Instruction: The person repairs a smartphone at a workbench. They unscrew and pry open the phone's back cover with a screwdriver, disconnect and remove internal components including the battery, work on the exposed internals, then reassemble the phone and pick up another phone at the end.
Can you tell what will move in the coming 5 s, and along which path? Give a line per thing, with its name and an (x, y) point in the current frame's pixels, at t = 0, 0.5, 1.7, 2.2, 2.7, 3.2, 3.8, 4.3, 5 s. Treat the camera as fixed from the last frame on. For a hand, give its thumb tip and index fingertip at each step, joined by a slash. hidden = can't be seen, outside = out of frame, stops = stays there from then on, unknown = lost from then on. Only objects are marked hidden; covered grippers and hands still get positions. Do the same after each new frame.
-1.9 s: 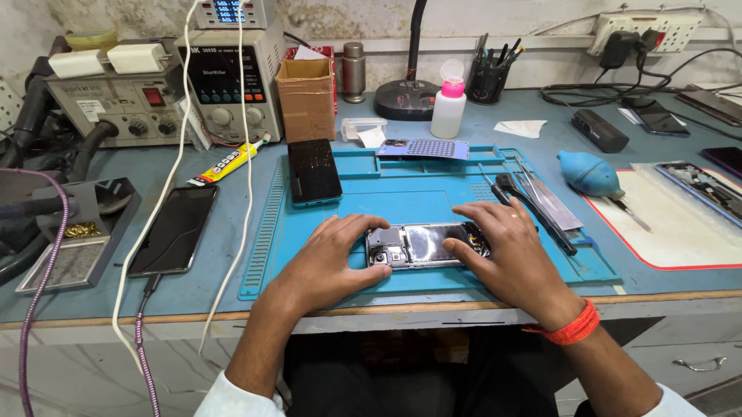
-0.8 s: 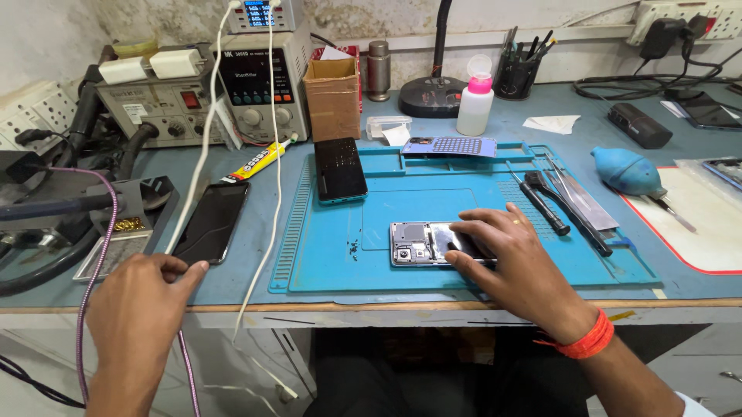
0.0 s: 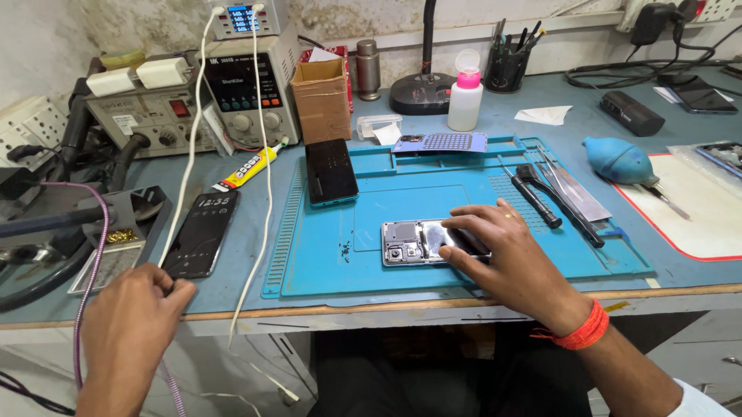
small black motherboard cover: (402, 235) (402, 235) (402, 235) (400, 231) (400, 227) (402, 226) (385, 196) (393, 169) (387, 187)
purple braided charging cable: (172, 385) (90, 283) stops
left hand: (188, 285)/(167, 289) (340, 296)/(327, 249) (410, 273)/(404, 217) (409, 274)/(405, 218) (410, 275)/(410, 215) (402, 250)/(403, 210) (372, 207)/(367, 178) (382, 173)/(382, 170) (380, 204)/(378, 193)
right hand: (445, 253)/(445, 226) (446, 249)/(447, 224) (504, 179)/(443, 205) (508, 178)/(447, 204) (457, 228)/(460, 185) (456, 245)/(452, 209) stops

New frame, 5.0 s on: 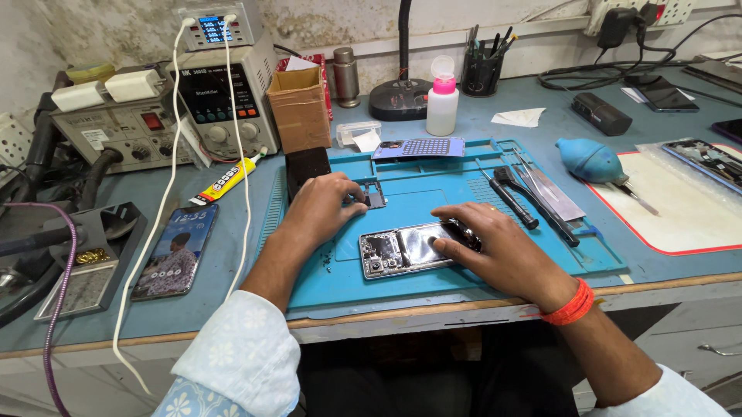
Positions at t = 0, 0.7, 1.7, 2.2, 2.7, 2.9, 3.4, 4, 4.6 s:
left hand: (362, 210)/(361, 200) (345, 193)/(345, 186) (357, 190)/(345, 182) (167, 182)/(171, 208) (120, 357)/(109, 299) (270, 297)/(278, 260) (315, 258)/(333, 238) (335, 260)/(336, 241) (385, 286)/(374, 224)
right hand: (437, 245)/(435, 215) (435, 245)/(435, 215) (436, 245)/(436, 216) (433, 246)/(433, 215) (434, 246)/(434, 216) (435, 245)/(435, 215) (437, 244)/(436, 215) (441, 242)/(439, 213) (516, 212)/(533, 206)

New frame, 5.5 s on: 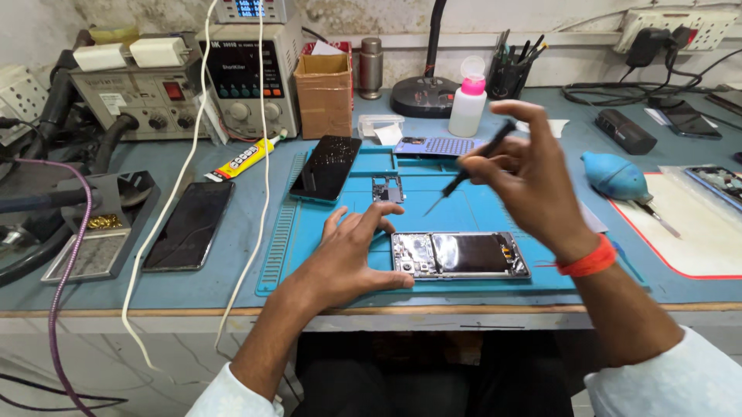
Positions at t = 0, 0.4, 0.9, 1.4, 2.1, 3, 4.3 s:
black precision screwdriver: (477, 161) (417, 174) (413, 174) (404, 172) (404, 166) (397, 169) (404, 172)
left hand: (411, 290)/(399, 214) (415, 290)/(398, 207) (415, 287)/(396, 203) (399, 205)/(394, 156) (411, 211)/(398, 149) (412, 211)/(393, 155) (409, 286)/(389, 184)
right hand: (469, 162)/(491, 111) (407, 182)/(411, 126) (403, 181)/(402, 124) (394, 185)/(385, 130) (397, 182)/(387, 126) (394, 191)/(373, 128) (397, 188)/(388, 130)

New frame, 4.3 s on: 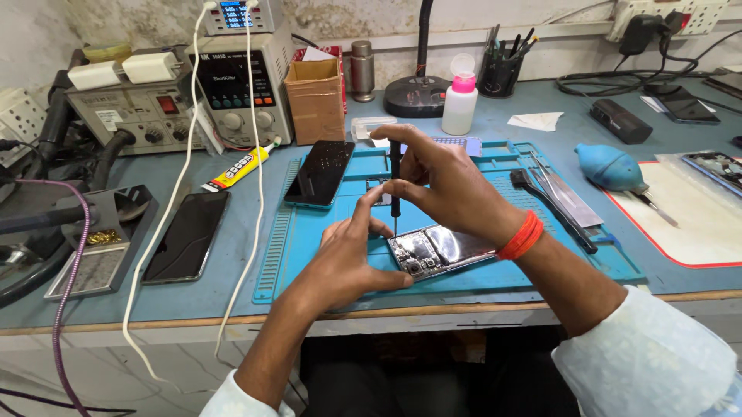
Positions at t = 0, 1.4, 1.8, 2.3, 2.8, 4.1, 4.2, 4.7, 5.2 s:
black precision screwdriver: (395, 174) (395, 168) (396, 168) (396, 170) (397, 169) (430, 202) stops
left hand: (408, 287)/(383, 186) (408, 282)/(383, 190) (409, 281)/(385, 191) (409, 282)/(383, 191) (410, 280)/(387, 192) (357, 242)/(355, 215) (354, 244)/(356, 217) (359, 247)/(358, 223) (360, 248)/(360, 224)
right hand: (391, 190)/(379, 132) (391, 179)/(375, 124) (392, 184)/(378, 128) (390, 183)/(370, 127) (392, 183)/(377, 128) (422, 222)/(410, 155) (425, 221)/(413, 154) (423, 223)/(413, 158) (419, 224)/(414, 160)

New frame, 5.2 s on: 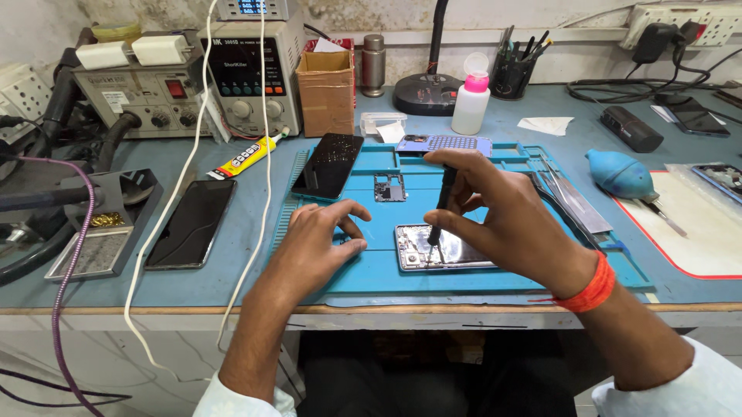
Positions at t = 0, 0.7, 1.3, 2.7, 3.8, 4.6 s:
black precision screwdriver: (443, 203) (426, 205) (427, 204) (437, 201) (446, 200) (446, 203)
left hand: (365, 244)/(366, 220) (400, 255)/(401, 226) (391, 252)/(395, 225) (388, 245)/(397, 222) (407, 253)/(406, 229) (415, 249)/(417, 222)
right hand: (428, 222)/(427, 157) (424, 224)/(405, 163) (416, 229)/(406, 163) (426, 224)/(417, 163) (444, 218)/(435, 157) (440, 221)/(421, 162)

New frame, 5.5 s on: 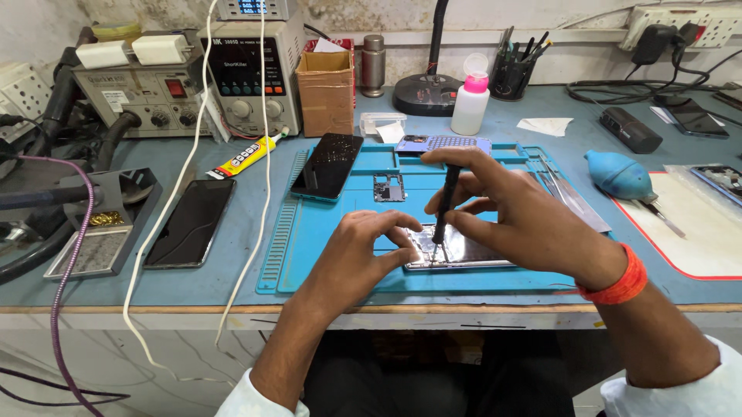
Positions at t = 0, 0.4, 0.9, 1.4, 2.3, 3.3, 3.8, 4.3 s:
black precision screwdriver: (446, 203) (448, 202) (450, 202) (451, 185) (518, 198) (545, 213) stops
left hand: (414, 256)/(419, 230) (417, 252)/(418, 229) (416, 255)/(418, 227) (421, 265)/(418, 238) (340, 221)/(334, 214) (346, 218)/(344, 214) (427, 277)/(410, 212) (422, 273)/(410, 223)
right hand: (443, 221)/(424, 157) (447, 217)/(427, 154) (450, 218)/(431, 153) (449, 206)/(444, 134) (511, 211)/(535, 152) (538, 220)/(574, 172) (546, 218)/(586, 170) (544, 219)/(583, 170)

